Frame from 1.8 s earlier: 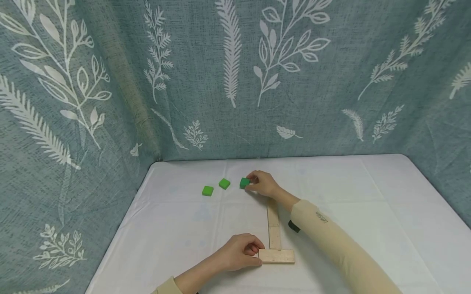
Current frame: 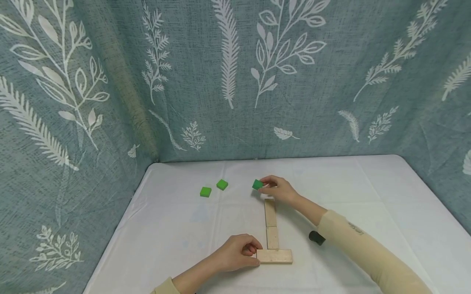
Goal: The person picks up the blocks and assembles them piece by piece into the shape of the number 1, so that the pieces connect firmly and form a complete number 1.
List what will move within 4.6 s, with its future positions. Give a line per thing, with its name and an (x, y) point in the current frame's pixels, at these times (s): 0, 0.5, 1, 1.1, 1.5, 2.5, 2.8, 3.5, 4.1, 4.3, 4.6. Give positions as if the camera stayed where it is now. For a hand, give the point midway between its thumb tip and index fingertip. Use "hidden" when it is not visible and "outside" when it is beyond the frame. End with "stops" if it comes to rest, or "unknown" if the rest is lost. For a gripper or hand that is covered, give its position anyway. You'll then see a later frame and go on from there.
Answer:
dark green square block: (258, 185) (262, 187) (266, 189) (266, 190) (266, 192) stops
left hand: (250, 253) (251, 252) (251, 253) (251, 253) (250, 253) (251, 253) (251, 254) (250, 254) (251, 254) (252, 251) (251, 243)
right hand: (250, 184) (254, 186) (258, 188) (258, 189) stops

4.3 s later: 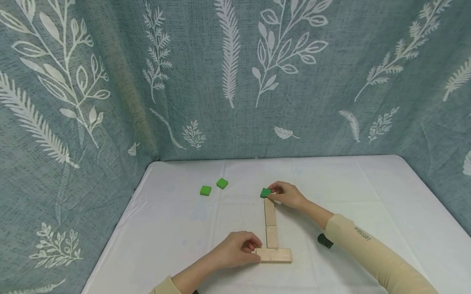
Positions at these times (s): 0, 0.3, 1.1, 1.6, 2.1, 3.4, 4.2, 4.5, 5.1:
left hand: (251, 249) (250, 241) (239, 209) (227, 195) (215, 187) (193, 183) (197, 187) stops

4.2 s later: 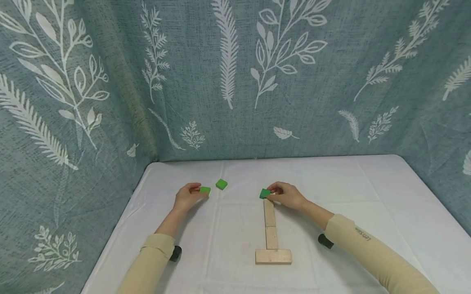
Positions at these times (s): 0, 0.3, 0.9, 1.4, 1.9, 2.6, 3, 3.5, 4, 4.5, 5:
light green square block: (205, 191) (205, 191) (204, 191) (205, 190) (208, 191) (217, 191) (224, 191) (234, 192) (242, 194) (249, 195) (254, 197)
left hand: (196, 188) (197, 189) (196, 189) (197, 188) (199, 188) (209, 189) (216, 190) (225, 191) (233, 192) (240, 193) (245, 196)

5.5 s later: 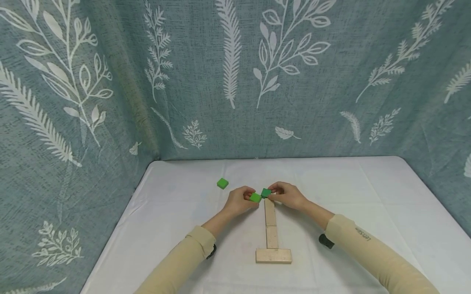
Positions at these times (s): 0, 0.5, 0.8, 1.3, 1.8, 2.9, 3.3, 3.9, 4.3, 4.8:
left hand: (247, 197) (248, 196) (249, 197) (248, 197) (248, 196) (237, 184) (231, 181) (219, 176) (213, 176) (210, 178)

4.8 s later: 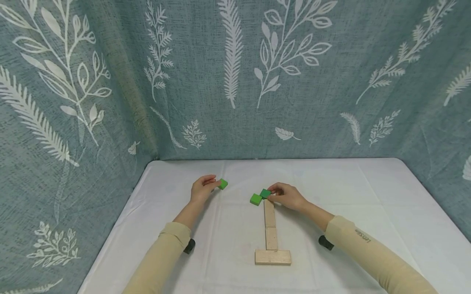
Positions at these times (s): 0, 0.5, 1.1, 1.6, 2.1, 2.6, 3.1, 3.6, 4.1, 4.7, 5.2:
light green square block: (222, 184) (221, 183) (222, 183) (222, 183) (228, 182) (232, 182) (238, 185) (241, 190) (244, 197) (247, 202) (247, 203)
left hand: (209, 178) (212, 181) (213, 183) (213, 183) (218, 182) (223, 182) (227, 184) (231, 189) (234, 197) (236, 202) (237, 203)

